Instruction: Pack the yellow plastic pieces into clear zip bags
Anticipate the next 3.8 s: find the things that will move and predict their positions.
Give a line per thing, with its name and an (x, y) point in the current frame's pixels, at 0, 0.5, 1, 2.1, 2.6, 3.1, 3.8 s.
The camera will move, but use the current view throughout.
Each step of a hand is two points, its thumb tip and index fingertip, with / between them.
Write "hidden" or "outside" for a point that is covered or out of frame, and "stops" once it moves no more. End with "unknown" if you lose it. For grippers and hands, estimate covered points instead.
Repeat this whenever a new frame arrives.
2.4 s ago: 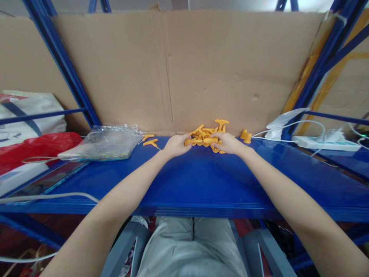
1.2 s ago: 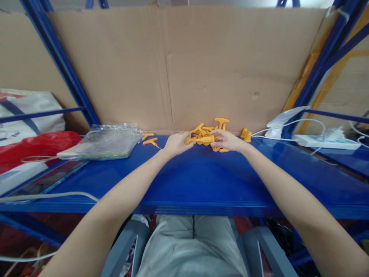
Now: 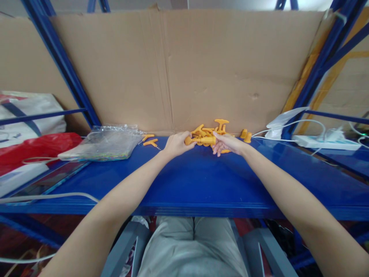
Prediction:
yellow T-handle corkscrew: (189, 141) (190, 141) (189, 141) (189, 141) (195, 133) (227, 125) hidden
yellow plastic sleeve: (209, 140) (208, 141) (209, 141) (208, 140) (213, 131) (234, 131) hidden
left hand: (193, 142)/(191, 138) (194, 143)/(191, 139) (194, 143)/(191, 138) (193, 142)/(190, 138) (187, 137)/(185, 129) (165, 140)/(160, 133) (163, 144)/(158, 142)
right hand: (211, 131)/(213, 145) (211, 143)/(214, 143) (209, 135)/(213, 147) (208, 137)/(211, 145) (215, 126)/(217, 129) (228, 132)/(231, 126) (222, 141)/(221, 134)

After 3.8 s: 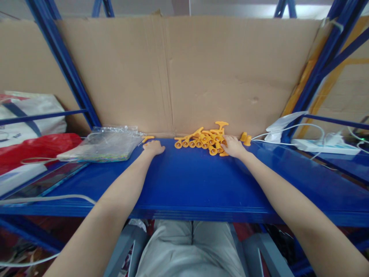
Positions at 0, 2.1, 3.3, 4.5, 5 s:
yellow T-handle corkscrew: hidden (166, 150) (186, 142) (188, 145) (188, 144)
yellow plastic sleeve: (248, 141) hidden (212, 144) (211, 144) (209, 144)
left hand: (163, 146)/(158, 144) (167, 146)/(164, 143) (188, 144)/(186, 140) (188, 147)/(188, 143) (191, 147)/(190, 145)

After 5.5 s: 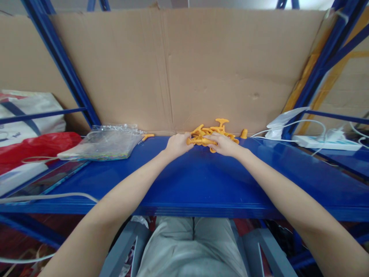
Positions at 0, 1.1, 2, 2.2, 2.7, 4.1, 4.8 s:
right hand: (207, 144)/(199, 138) (208, 139)/(210, 138) (209, 141)/(211, 137) (209, 134)/(212, 142) (210, 143)/(209, 138) (208, 139)/(210, 141) (209, 141)/(209, 141)

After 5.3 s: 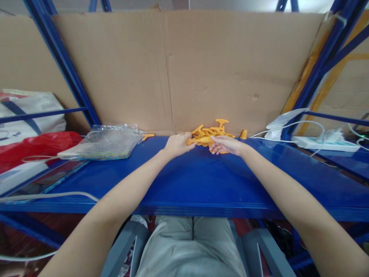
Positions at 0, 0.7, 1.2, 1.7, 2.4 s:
yellow T-handle corkscrew: (190, 142) (189, 142) (202, 126) (203, 130) (212, 123)
yellow plastic sleeve: (208, 140) (207, 140) (220, 128) (220, 129) (226, 127)
left hand: (195, 143)/(189, 139) (195, 143)/(189, 139) (161, 136)/(154, 131) (152, 144)/(153, 141) (167, 144)/(168, 147)
right hand: (208, 137)/(210, 146) (209, 138)/(210, 139) (221, 124)/(223, 127) (221, 122)/(225, 127) (219, 129)/(226, 125)

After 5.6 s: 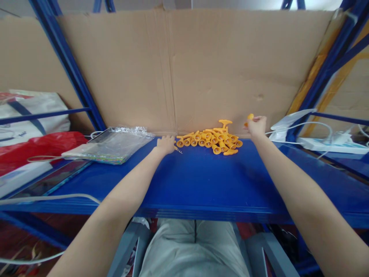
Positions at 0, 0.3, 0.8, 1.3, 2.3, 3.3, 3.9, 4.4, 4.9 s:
yellow T-handle corkscrew: (175, 147) (176, 148) (183, 143) (191, 143) (193, 141) (192, 141) stops
yellow plastic sleeve: (250, 119) (237, 124) (216, 142) (215, 141) (214, 140) (213, 141) (212, 141) (213, 142) (210, 138)
left hand: (173, 144)/(174, 141) (170, 149)/(176, 146) (183, 145)/(182, 143) (191, 146)/(191, 144) (194, 142)/(197, 140) (193, 145)/(195, 141) (194, 144)/(195, 141) (193, 144)/(195, 139) (194, 141)/(193, 138)
right hand: (245, 119)/(250, 116) (232, 124)/(236, 121) (216, 145)/(208, 141) (215, 145)/(209, 141) (214, 143)/(208, 141) (212, 144)/(205, 142) (212, 143)/(205, 141) (210, 145)/(203, 140) (213, 137)/(212, 134)

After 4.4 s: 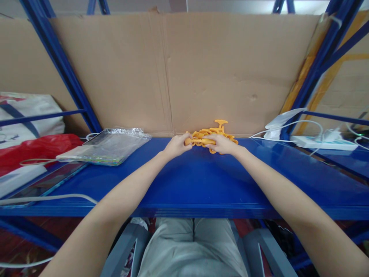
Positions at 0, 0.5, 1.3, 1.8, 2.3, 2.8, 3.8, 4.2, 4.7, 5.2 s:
yellow T-handle corkscrew: (188, 142) (187, 140) (186, 141) (185, 140) (185, 140) (186, 140) (185, 141) (185, 139) (215, 118) hidden
yellow plastic sleeve: (209, 142) (206, 138) (208, 138) (206, 137) (206, 139) (207, 139) (205, 139) (204, 138) (229, 122) hidden
left hand: (189, 144)/(191, 139) (190, 142)/(190, 138) (193, 142)/(189, 138) (192, 141)/(188, 137) (192, 141)/(187, 137) (193, 142)/(188, 137) (192, 142)/(187, 137) (191, 141)/(188, 133) (183, 141)/(184, 129) (182, 145)/(180, 134)
right hand: (206, 145)/(199, 141) (209, 137)/(209, 134) (210, 139)/(210, 134) (209, 137)/(207, 135) (207, 135)/(208, 142) (207, 133)/(210, 146) (208, 136)/(209, 142) (206, 136)/(208, 137) (221, 124)/(226, 121) (218, 137)/(220, 129)

